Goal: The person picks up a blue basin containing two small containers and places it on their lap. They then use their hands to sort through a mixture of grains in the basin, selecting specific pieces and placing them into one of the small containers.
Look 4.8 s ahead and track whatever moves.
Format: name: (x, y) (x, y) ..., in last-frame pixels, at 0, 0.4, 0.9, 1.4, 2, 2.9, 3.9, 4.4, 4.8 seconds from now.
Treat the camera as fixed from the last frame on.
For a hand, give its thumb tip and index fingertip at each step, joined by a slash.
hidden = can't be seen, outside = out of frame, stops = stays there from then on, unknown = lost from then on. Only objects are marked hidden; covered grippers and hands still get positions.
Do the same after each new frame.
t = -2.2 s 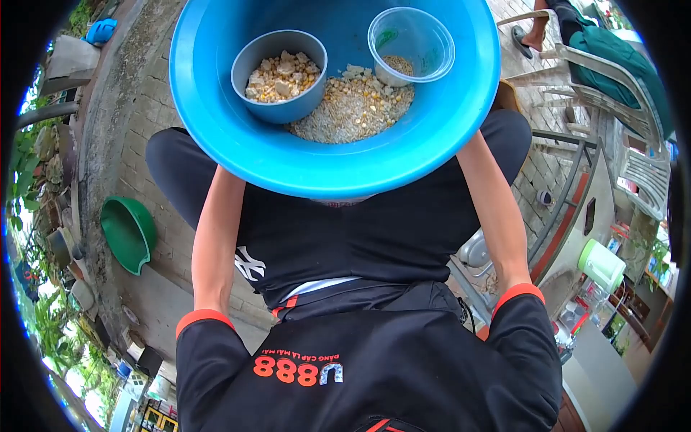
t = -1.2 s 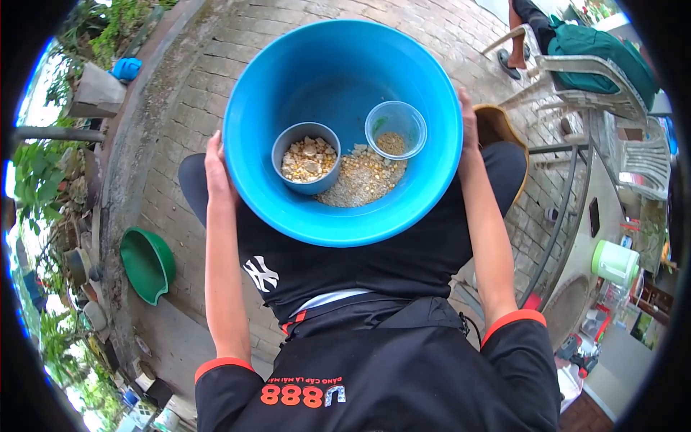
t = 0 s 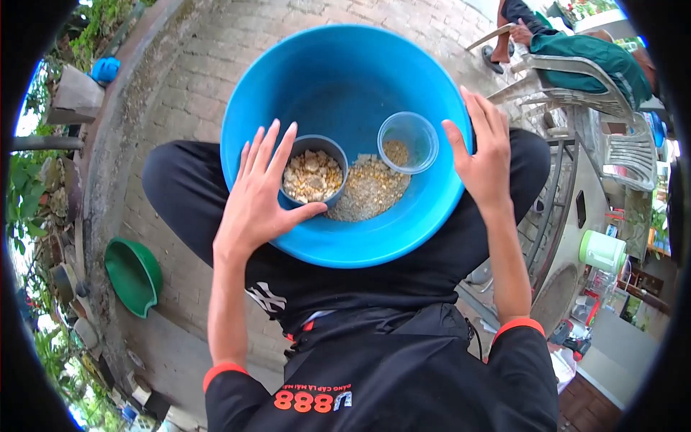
grey cup of coarse pieces: (313, 173) (318, 158) (308, 121) (304, 118) (305, 158) (338, 198) stops
clear plastic cup: (407, 143) (398, 141) (374, 91) (412, 194) stops
handful of mixed grains: (369, 190) (369, 190) (369, 190) (349, 194) (348, 202) (373, 193) hidden hidden (378, 223)
left hand: (316, 196)/(293, 126) (315, 189)/(328, 121) (321, 155)/(305, 82) (320, 147)/(294, 89) (312, 192)/(308, 176) (394, 252)/(386, 249) (370, 222)/(391, 215) (375, 216)/(384, 218) (381, 220)/(395, 215)
right hand: (449, 121)/(466, 89) (407, 161)/(372, 107) (377, 119)/(365, 63) (358, 195)/(352, 154) (371, 217)/(362, 193) (376, 214)/(376, 202) (375, 232)/(386, 228) (384, 247)/(385, 238) (402, 247)/(399, 240)

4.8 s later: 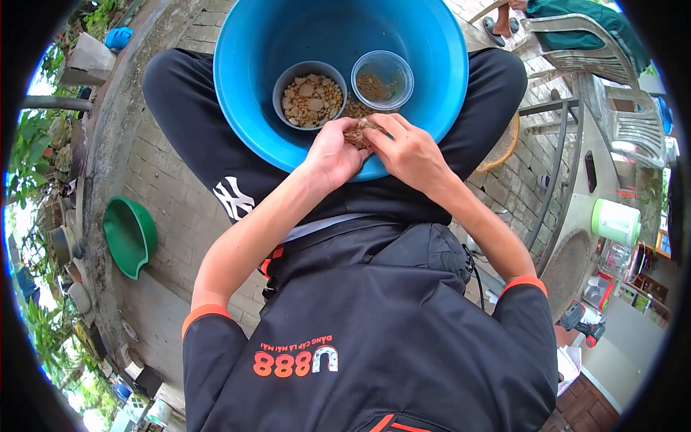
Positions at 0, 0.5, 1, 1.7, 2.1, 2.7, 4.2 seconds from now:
left hand: (355, 119)/(370, 116) (354, 120)/(376, 116) (349, 115)/(372, 114) (368, 116)/(386, 118) stops
right hand: (376, 144)/(371, 132) (385, 135)/(384, 127) (378, 146)/(375, 132) (381, 142)/(376, 132) (385, 145)/(374, 131) (368, 89)/(360, 79) (377, 127)/(374, 115)

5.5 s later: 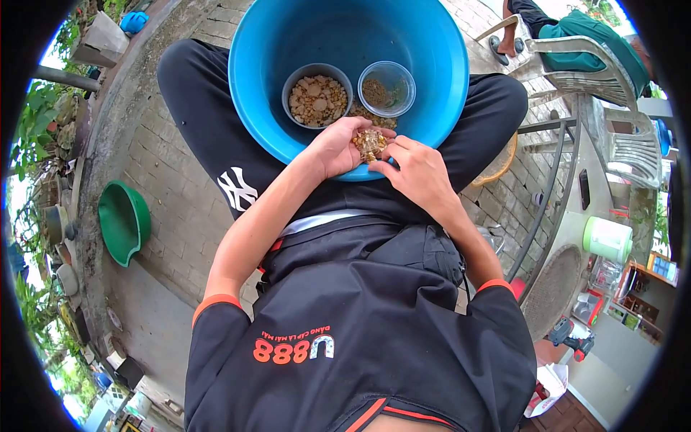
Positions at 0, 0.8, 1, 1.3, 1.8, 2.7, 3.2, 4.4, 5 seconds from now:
left hand: (366, 121)/(387, 131) (360, 120)/(385, 123) (361, 114)/(385, 117) (363, 114)/(379, 115) (364, 114)/(380, 115) (363, 118)/(383, 124) stops
right hand: (376, 166)/(387, 158) (392, 143)/(393, 138) (394, 131)/(395, 123) (373, 105)/(371, 97) (333, 76)/(325, 68) (390, 140)/(382, 130) (385, 139)/(384, 133) (374, 158)/(371, 146) (387, 148)/(380, 138)

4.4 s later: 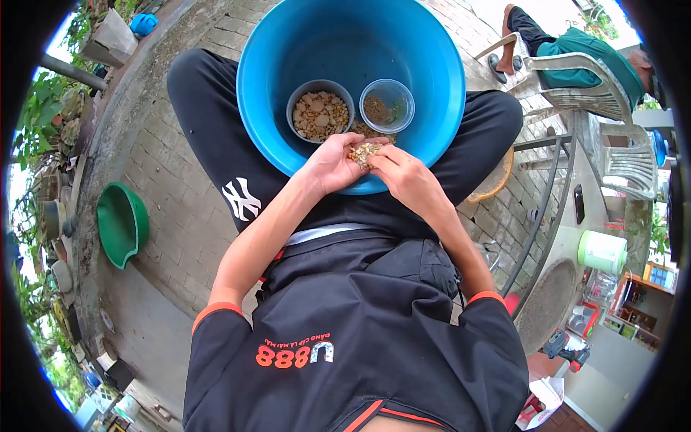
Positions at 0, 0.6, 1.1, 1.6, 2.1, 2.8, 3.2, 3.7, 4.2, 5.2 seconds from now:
left hand: (360, 136)/(383, 139) (361, 135)/(385, 139) (361, 134)/(383, 137) (363, 134)/(383, 136) (362, 135)/(383, 137) (362, 135)/(378, 137) (360, 131)/(379, 133) (358, 135)/(369, 139) (359, 131)/(376, 133) (356, 131)/(381, 138)
right hand: (375, 173)/(372, 162) (387, 165)/(381, 154) (378, 162)/(375, 150) (382, 161)/(374, 147) (379, 165)/(373, 150) (382, 153)/(373, 138) (355, 113)/(347, 98) (366, 161)/(364, 150) (366, 139)/(364, 134) (361, 159)/(358, 152)

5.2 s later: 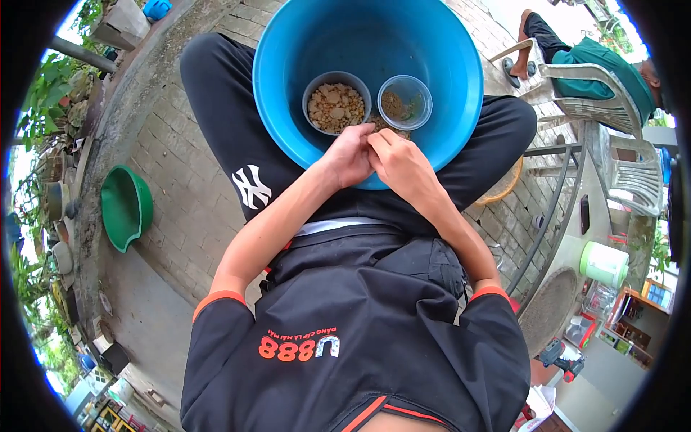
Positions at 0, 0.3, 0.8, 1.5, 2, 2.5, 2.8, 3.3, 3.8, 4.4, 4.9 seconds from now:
right hand: (376, 154)/(374, 147) (379, 151)/(376, 144) (367, 100)/(359, 79) (362, 97)/(356, 83) (420, 147)/(418, 140) (400, 155)/(402, 148) (403, 149)/(406, 143) (398, 136)/(395, 127) (400, 149)/(397, 142) (381, 105)/(384, 99) (380, 156)/(377, 150)

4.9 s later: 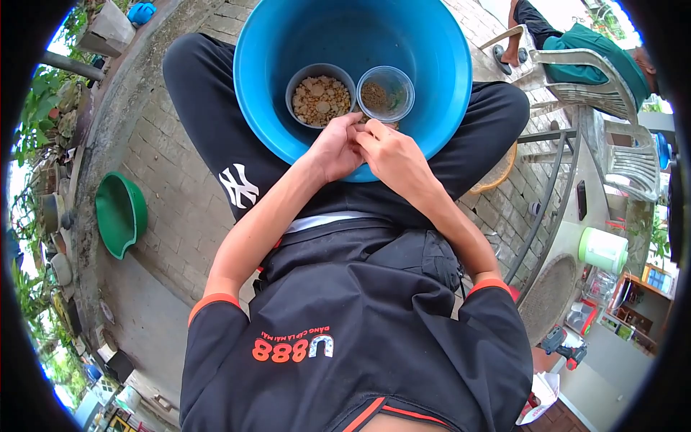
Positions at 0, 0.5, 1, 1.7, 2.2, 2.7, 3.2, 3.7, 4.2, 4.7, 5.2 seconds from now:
right hand: (367, 148)/(364, 142) (368, 141)/(366, 137) (370, 135)/(366, 123) (388, 115)/(389, 110) (380, 146)/(377, 139) (385, 125)/(386, 119) (384, 146)/(382, 136) (383, 147)/(383, 141) (388, 146)/(389, 138) (393, 136)/(392, 130) (373, 170)/(369, 164)

